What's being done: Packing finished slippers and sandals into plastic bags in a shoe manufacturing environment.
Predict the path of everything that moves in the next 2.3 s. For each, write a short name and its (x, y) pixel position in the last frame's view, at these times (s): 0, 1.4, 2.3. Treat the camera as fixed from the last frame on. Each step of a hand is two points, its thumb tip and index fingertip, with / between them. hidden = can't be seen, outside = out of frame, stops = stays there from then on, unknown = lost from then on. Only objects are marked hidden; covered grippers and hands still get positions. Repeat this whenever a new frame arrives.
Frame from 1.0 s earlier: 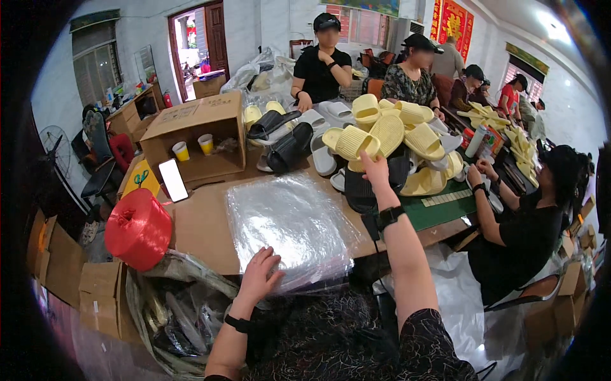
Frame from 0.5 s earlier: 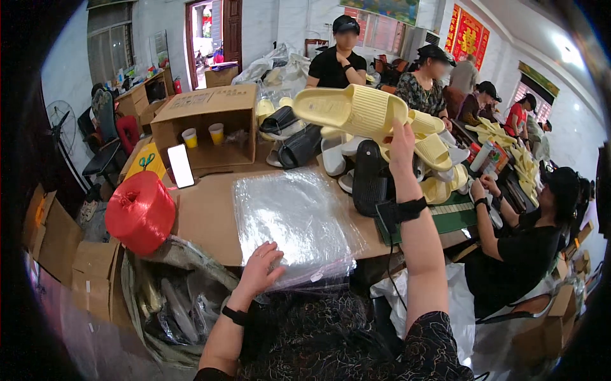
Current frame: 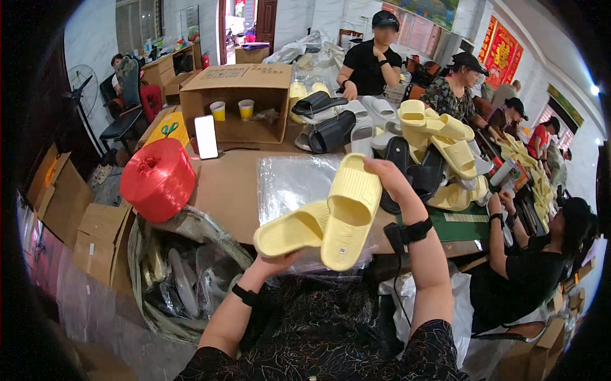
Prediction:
pale yellow slide slipper: (350, 211) (351, 219) (398, 235)
pale yellow slide slipper: (293, 231) (314, 212) (381, 241)
left hand: (299, 254)/(300, 237) (294, 253)/(295, 237) (291, 244)/(294, 228)
right hand: (367, 159)/(358, 168) (323, 211)/(341, 213) (395, 236)/(394, 236)

